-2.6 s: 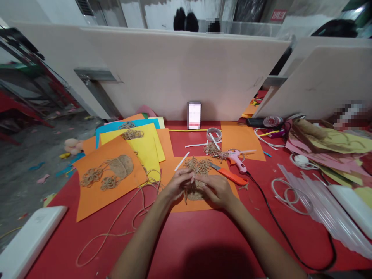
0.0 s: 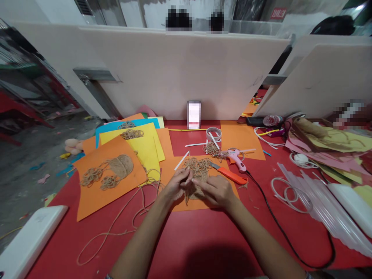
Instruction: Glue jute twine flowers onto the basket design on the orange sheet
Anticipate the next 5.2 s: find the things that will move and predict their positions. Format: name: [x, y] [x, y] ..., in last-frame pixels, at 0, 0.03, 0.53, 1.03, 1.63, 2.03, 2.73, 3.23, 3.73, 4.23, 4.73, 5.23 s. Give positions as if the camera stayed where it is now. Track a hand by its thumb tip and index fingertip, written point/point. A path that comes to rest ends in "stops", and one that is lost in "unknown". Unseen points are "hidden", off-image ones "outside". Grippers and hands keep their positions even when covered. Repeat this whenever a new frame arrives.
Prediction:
bunch of cut jute twine strands: [188, 187] [188, 187] [194, 188] [193, 186] [198, 182] [201, 180] [204, 181] [214, 181] [199, 186] [201, 184] [196, 188] [192, 189]
left hand: [191, 167]/[187, 184] [190, 166]/[190, 183] [196, 167]/[208, 165] [190, 162]/[194, 175] [179, 160]/[178, 156] [198, 173]/[199, 163] [194, 167]/[198, 164] [186, 165]/[193, 156] [192, 164]/[194, 163] [191, 170]/[194, 165] [189, 162]/[189, 168] [187, 162]/[186, 167]
right hand: [201, 190]/[193, 182] [202, 188]/[195, 180] [193, 183]/[195, 191] [191, 188]/[196, 199] unknown

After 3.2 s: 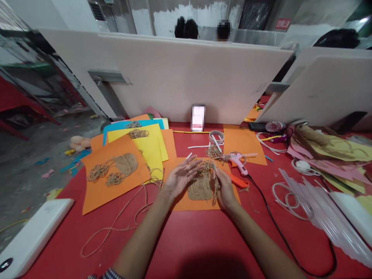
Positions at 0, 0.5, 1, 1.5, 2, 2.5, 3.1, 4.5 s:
bunch of cut jute twine strands: [216, 183] [201, 187] [203, 185] [199, 188] [195, 189] [186, 193] [194, 171] [198, 172]
left hand: [189, 166]/[196, 157] [196, 165]/[197, 164] [194, 170]/[197, 166] [193, 163]/[192, 169] [190, 163]/[189, 168] [165, 154]/[167, 158] [191, 165]/[193, 169] [194, 168]/[192, 176]
right hand: [215, 170]/[215, 179] [199, 181]/[202, 191] [202, 178]/[205, 189] [196, 183]/[199, 194] [194, 188]/[197, 199] [189, 195]/[190, 208] [198, 173]/[196, 181] [203, 172]/[204, 181]

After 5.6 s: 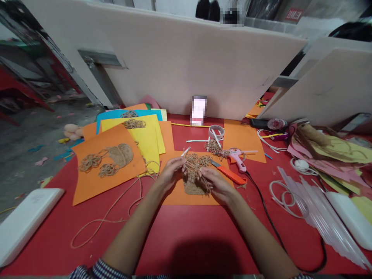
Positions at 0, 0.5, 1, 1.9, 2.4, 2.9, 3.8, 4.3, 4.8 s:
bunch of cut jute twine strands: [195, 172] [189, 167] [186, 165] [176, 162] [192, 172] [196, 175] [195, 174] [196, 173] [199, 169]
left hand: [187, 161]/[184, 166] [176, 154]/[173, 158] [183, 155]/[190, 161] [180, 152]/[181, 161] [197, 169]/[198, 167] [197, 166]/[198, 179] [197, 168]/[193, 173] [195, 166]/[193, 168] [197, 166]/[190, 175]
right hand: [200, 171]/[200, 179] [199, 173]/[202, 183] [204, 170]/[209, 182] [211, 163]/[214, 178] [213, 160]/[204, 160] unknown

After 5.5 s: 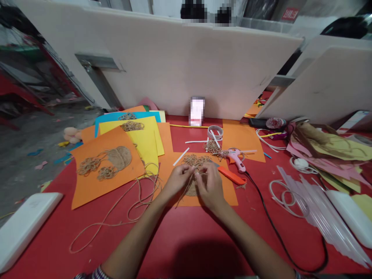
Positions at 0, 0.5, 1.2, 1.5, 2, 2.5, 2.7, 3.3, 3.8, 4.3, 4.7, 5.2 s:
right hand: [196, 176]/[198, 173] [200, 169]/[202, 168] [198, 175]/[201, 183] [201, 169]/[202, 177] [202, 167]/[203, 174] [197, 172]/[200, 181] [198, 171]/[198, 178] [200, 170]/[203, 178] [199, 170]/[203, 178] [198, 171]/[200, 179] [198, 174]/[199, 180] [204, 166]/[203, 174]

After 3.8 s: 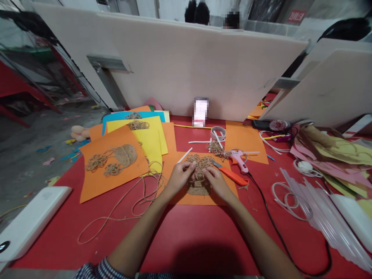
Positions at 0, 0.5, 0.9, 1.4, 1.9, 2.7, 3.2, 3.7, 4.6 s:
bunch of cut jute twine strands: [199, 172] [199, 174] [199, 173] [197, 167] [189, 175] [174, 166] stops
left hand: [197, 162]/[197, 172] [204, 170]/[199, 178] [202, 172]/[200, 177] [197, 162]/[192, 172] [195, 162]/[192, 170] [170, 154]/[168, 159] [170, 155]/[169, 158] [173, 155]/[172, 159] [174, 154]/[172, 159]
right hand: [202, 169]/[206, 177] [201, 171]/[203, 178] [201, 173]/[202, 179] [207, 166]/[206, 173] [191, 184]/[191, 187] [200, 174]/[203, 180] [212, 182]/[214, 186] [190, 230]/[193, 200] [211, 196]/[218, 180]

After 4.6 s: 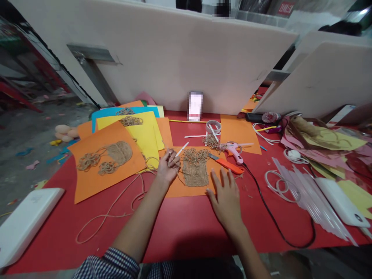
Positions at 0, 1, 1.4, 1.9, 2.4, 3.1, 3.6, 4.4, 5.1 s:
bunch of cut jute twine strands: [173, 162] [173, 162] [173, 162] [174, 162] [174, 162] [156, 162] [164, 162] stops
pink hot glue gun: [233, 150] [233, 150] [233, 150] [233, 150] [233, 150] [233, 150] [233, 150] [233, 150] [240, 147]
left hand: [170, 150]/[170, 154] [170, 150]/[170, 154] [170, 150]/[170, 154] [169, 150]/[170, 154] [169, 150]/[169, 154] [150, 146]/[149, 151] [161, 148]/[159, 153] [159, 148]/[158, 151] [163, 147]/[161, 151]
right hand: [210, 187]/[215, 172] [210, 201]/[208, 188] [211, 200]/[208, 187] [207, 187]/[208, 187] [204, 193]/[207, 193] [189, 157]/[188, 156] [190, 164]/[190, 164] [242, 142]/[242, 140] [238, 148]/[241, 148]

